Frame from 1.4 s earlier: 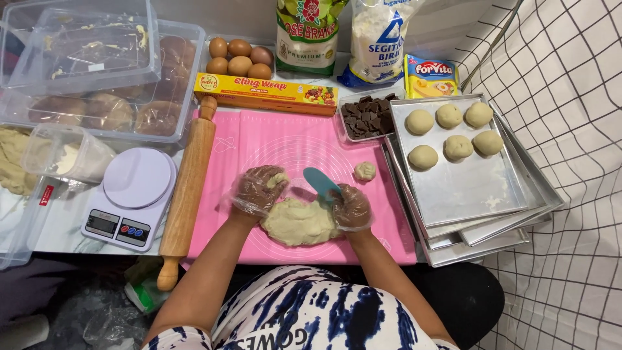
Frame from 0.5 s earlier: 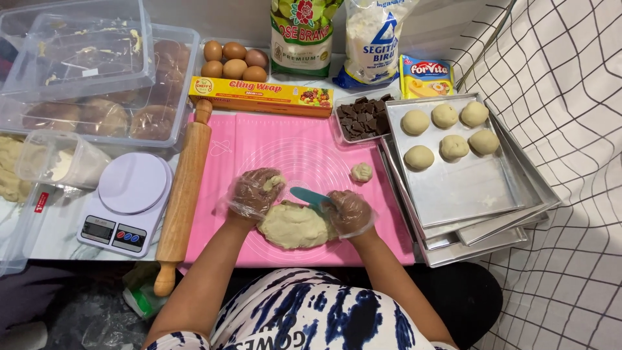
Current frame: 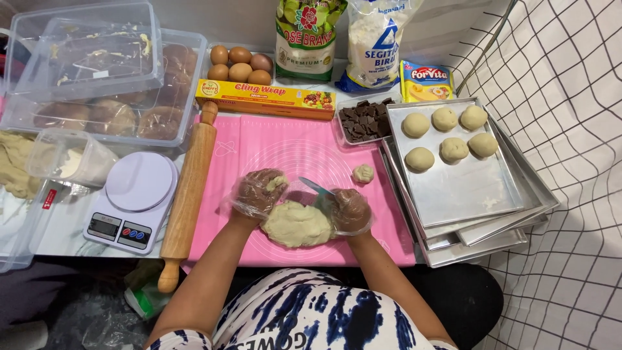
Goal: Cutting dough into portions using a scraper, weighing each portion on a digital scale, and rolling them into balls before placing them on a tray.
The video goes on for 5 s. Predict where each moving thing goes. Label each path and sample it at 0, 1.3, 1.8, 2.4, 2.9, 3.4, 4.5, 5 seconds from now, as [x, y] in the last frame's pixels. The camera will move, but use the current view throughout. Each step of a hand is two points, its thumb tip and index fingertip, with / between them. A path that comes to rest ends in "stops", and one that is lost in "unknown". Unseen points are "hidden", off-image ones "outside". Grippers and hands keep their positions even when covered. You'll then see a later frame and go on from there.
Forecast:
teal plastic dough scraper: [318, 190] [317, 197] [325, 185] [340, 181] [322, 198] [324, 193] [311, 200] [331, 176]
right hand: [330, 202]/[331, 202] [330, 199]/[331, 209] [332, 204]/[334, 192] [346, 200]/[350, 189] [337, 218]/[339, 205] [334, 209]/[336, 202] [328, 216]/[327, 212] [331, 190]/[337, 186]

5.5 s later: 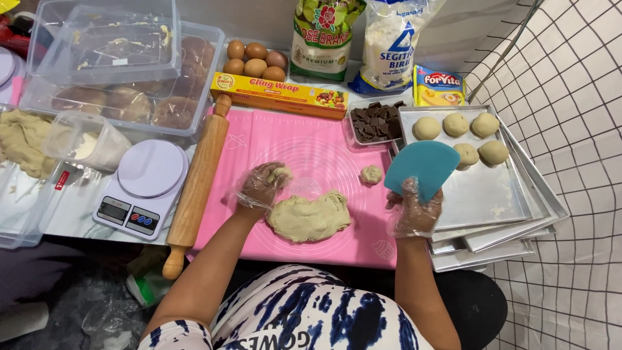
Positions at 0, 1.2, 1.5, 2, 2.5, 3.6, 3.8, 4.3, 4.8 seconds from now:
teal plastic dough scraper: [421, 168] [439, 166] [437, 164] [443, 164] [450, 165] [459, 165] [462, 168] stops
small dough ball: [280, 174] [147, 158] [147, 158] [147, 158] [147, 158] [265, 149] [266, 152] [268, 158] [268, 158]
small dough ball: [370, 175] [370, 175] [370, 175] [370, 175] [370, 175] [370, 175] [370, 175] [372, 177] [294, 141]
left hand: [256, 169]/[260, 153] [152, 154]/[93, 133] [1, 178]/outside [5, 187]/outside [118, 161]/[78, 145] [272, 157]/[264, 141] [295, 156]/[281, 138] [377, 184]/[370, 180] [305, 146]/[294, 126]
right hand: [406, 178]/[425, 178] [425, 175]/[443, 173] [422, 177]/[442, 170] [428, 176]/[447, 169] [436, 177]/[454, 170] [446, 177]/[464, 177] [448, 179]/[464, 179] [449, 180]/[467, 178] [450, 181]/[469, 177]

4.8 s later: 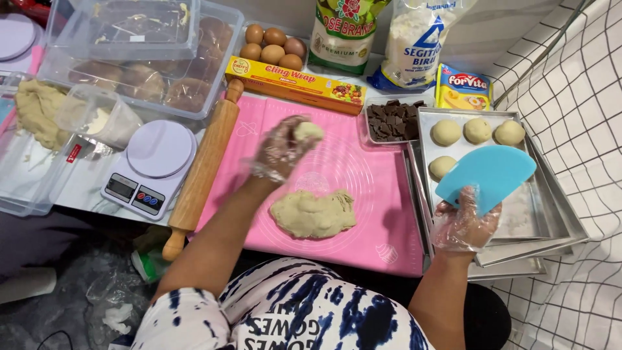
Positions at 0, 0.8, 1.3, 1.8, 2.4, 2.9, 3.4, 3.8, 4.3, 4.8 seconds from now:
teal plastic dough scraper: [486, 177] [480, 174] [476, 174] [473, 173] [378, 195] [339, 209] [319, 177] [390, 170] [383, 180] [413, 180]
small dough ball: [308, 132] [160, 147] stops
left hand: [319, 138]/[309, 117] [46, 136]/[34, 118] outside [51, 165]/[48, 123] [181, 140]/[159, 123] [318, 221]/[313, 206] [317, 224]/[313, 207] [313, 217]/[311, 204] [276, 177]/[270, 161] [369, 191]/[371, 177]
right hand: [468, 188]/[490, 186] [464, 184]/[483, 180] [459, 185]/[479, 181] [460, 183]/[477, 180] [382, 208]/[387, 197] [354, 223]/[351, 210] [346, 202]/[352, 184] [374, 187]/[389, 177] [381, 192]/[392, 192] [402, 187]/[415, 189]

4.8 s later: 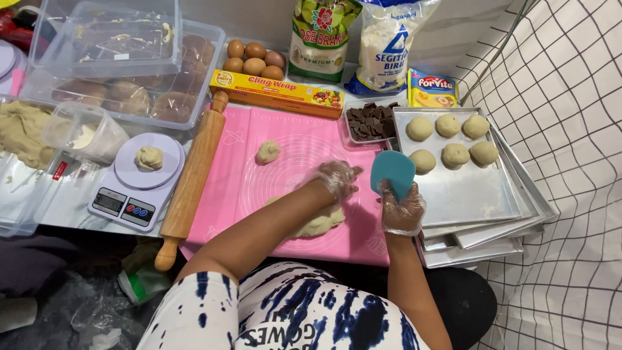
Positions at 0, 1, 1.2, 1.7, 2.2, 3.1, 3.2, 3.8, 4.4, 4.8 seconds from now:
teal plastic dough scraper: [393, 174] [396, 175] [393, 175] [361, 188] [368, 184] [323, 194] [320, 193] [316, 191] [340, 185] [345, 188]
left hand: [354, 189]/[355, 176] [161, 150]/[158, 149] [147, 150]/[125, 140] [235, 194]/[224, 178] [238, 193]/[228, 177] [242, 194]/[236, 177] [242, 193]/[235, 177] [242, 194]/[236, 179] [312, 203]/[304, 177] [250, 170]/[240, 165]
right hand: [384, 182]/[395, 182] [385, 183]/[398, 184] [381, 183]/[394, 182] [361, 188]/[360, 177] [362, 185]/[363, 174] [341, 204]/[336, 196] [338, 204]/[333, 197] [321, 196]/[320, 191] [338, 192]/[345, 187] [341, 195]/[350, 188]

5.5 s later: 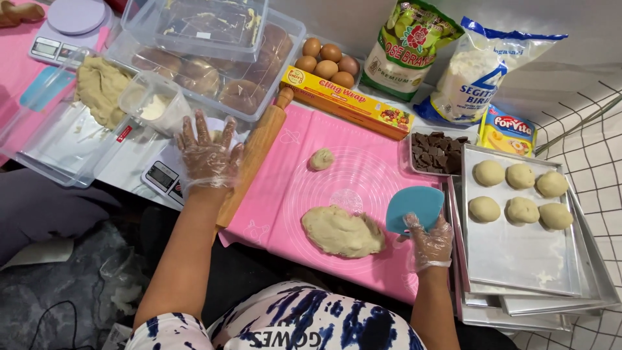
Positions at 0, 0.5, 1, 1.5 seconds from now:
teal plastic dough scraper: [415, 208] [418, 210] [418, 211] [400, 215]
left hand: [240, 146]/[232, 123] [254, 161]/[238, 133] [248, 160]/[230, 134] [232, 153]/[211, 128]
right hand: [402, 214]/[414, 212] [408, 215]/[418, 215] [407, 214]/[418, 215] [399, 227]/[417, 218]

